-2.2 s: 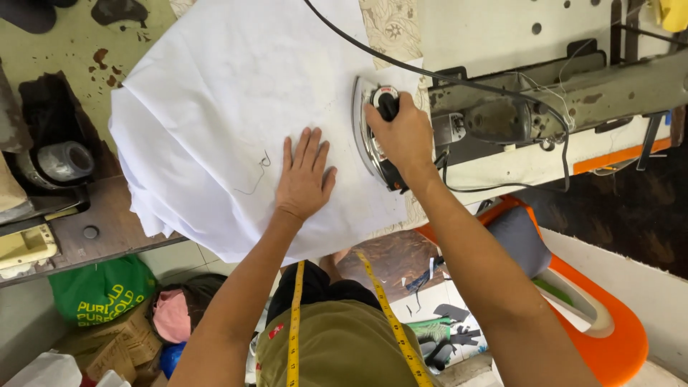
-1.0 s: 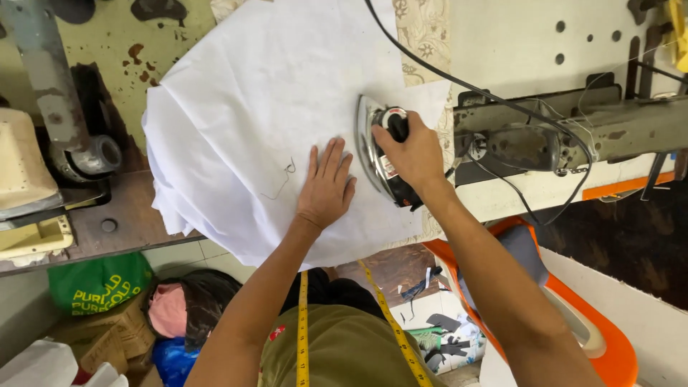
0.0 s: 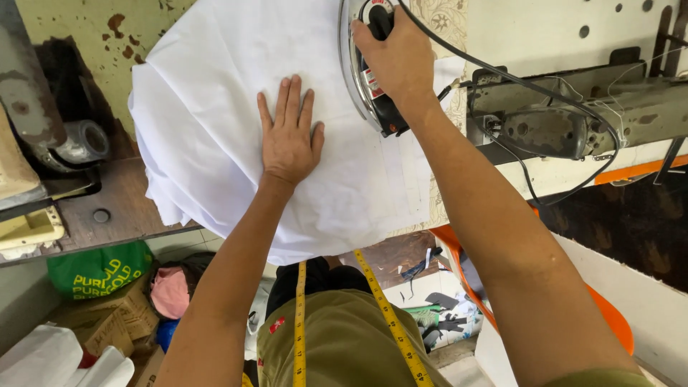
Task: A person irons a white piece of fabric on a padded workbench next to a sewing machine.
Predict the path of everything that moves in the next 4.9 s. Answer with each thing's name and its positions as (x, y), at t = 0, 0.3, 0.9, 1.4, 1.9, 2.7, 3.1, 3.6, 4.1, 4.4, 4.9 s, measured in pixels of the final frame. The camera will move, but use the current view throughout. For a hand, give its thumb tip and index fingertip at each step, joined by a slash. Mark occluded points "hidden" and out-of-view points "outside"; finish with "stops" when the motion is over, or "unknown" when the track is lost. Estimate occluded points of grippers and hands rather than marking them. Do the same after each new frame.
chrome and black clothes iron: (372, 65) (373, 68) (385, 148) (398, 223) (400, 219) (397, 207) (395, 196) (390, 176) (383, 134) (380, 99) (376, 60)
right hand: (356, 29)/(383, 46) (356, 27)/(378, 41) (373, 123)/(397, 131) (387, 211)/(408, 209) (387, 210)/(408, 201) (384, 197)/(406, 193) (382, 184)/(403, 184) (376, 159)/(400, 148) (367, 110)/(395, 105) (365, 64)/(389, 82) (361, 17)/(383, 37)

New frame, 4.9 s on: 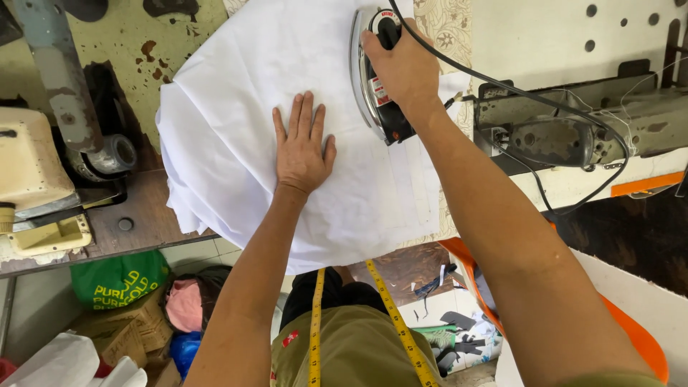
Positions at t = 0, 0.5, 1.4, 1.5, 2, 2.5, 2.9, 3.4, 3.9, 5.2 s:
chrome and black clothes iron: (382, 73) (381, 64) (380, 57) (377, 67) (382, 59) (388, 58) (387, 61) (387, 56) (391, 98) (399, 141)
left hand: (333, 135)/(323, 105) (332, 135)/(323, 104) (332, 135)/(323, 105) (332, 135)/(323, 105) (333, 135)/(323, 105) (333, 134)/(323, 105) (333, 134)/(323, 105) (333, 135)/(323, 105) (330, 134)/(322, 104) (366, 70)/(365, 54)
right hand: (367, 34)/(389, 52) (366, 21)/(385, 30) (357, 34)/(377, 11) (355, 45)/(379, 19) (361, 48)/(388, 28) (370, 58)/(398, 33) (369, 65)/(394, 39) (364, 50)/(390, 27) (368, 74)/(395, 72) (388, 118)/(417, 121)

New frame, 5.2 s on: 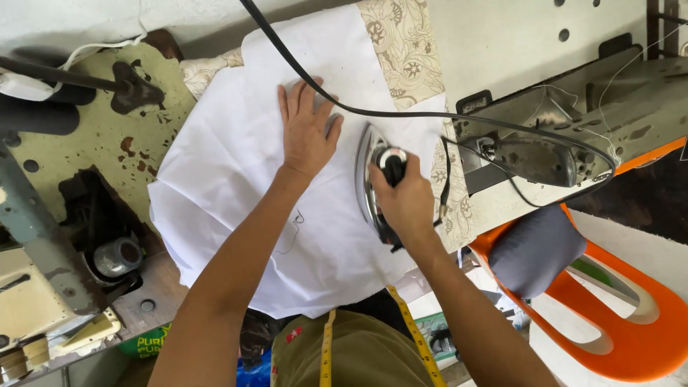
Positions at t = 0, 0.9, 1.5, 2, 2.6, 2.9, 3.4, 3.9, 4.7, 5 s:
chrome and black clothes iron: (385, 185) (365, 159) (359, 149) (395, 232) (406, 245) (374, 171) (367, 144) (370, 167) (383, 195) (366, 149)
left hand: (339, 117)/(335, 102) (312, 90)/(315, 83) (293, 92)/(312, 78) (348, 112)/(325, 76) (318, 74)/(320, 67) (297, 85)/(314, 75) (297, 82)/(309, 65) (319, 96)/(330, 93) (318, 70)/(311, 71) (312, 82)/(310, 85)
right hand: (369, 169)/(399, 160) (350, 140)/(377, 132) (343, 128)/(367, 118) (384, 236)/(408, 210) (394, 250)/(416, 225) (362, 157)/(386, 144) (354, 126)/(381, 124) (355, 150)/(384, 142) (370, 184)/(396, 167) (355, 134)/(378, 125)

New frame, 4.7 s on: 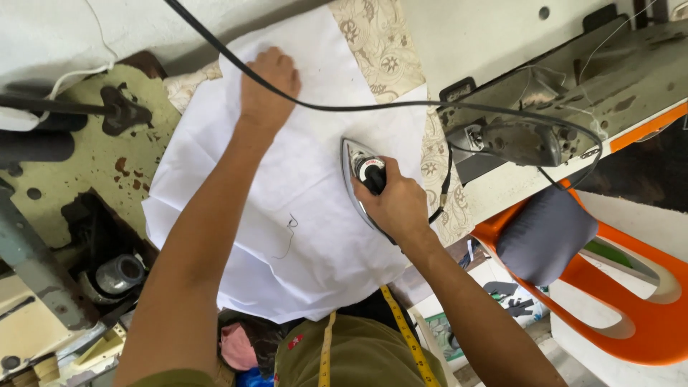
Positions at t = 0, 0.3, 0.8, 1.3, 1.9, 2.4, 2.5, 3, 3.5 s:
chrome and black clothes iron: (371, 188) (348, 143) (345, 135) (339, 125) (381, 201) (385, 216) (381, 204) (381, 210) (415, 247)
left hand: (296, 69)/(290, 72) (289, 82)/(288, 84) (287, 84)/(287, 84) (284, 84)/(287, 81) (323, 99)/(308, 85) (311, 85)/(304, 81) (308, 85)/(305, 83) (337, 71)/(335, 67) (333, 131)/(331, 100)
right hand: (355, 178)/(382, 158) (334, 129)/(359, 118) (328, 115)/(355, 108) (322, 103)/(346, 101) (368, 203)/(394, 181) (373, 214)/(398, 192) (368, 203)/(391, 182) (370, 217)/(391, 194) (401, 256)/(422, 233)

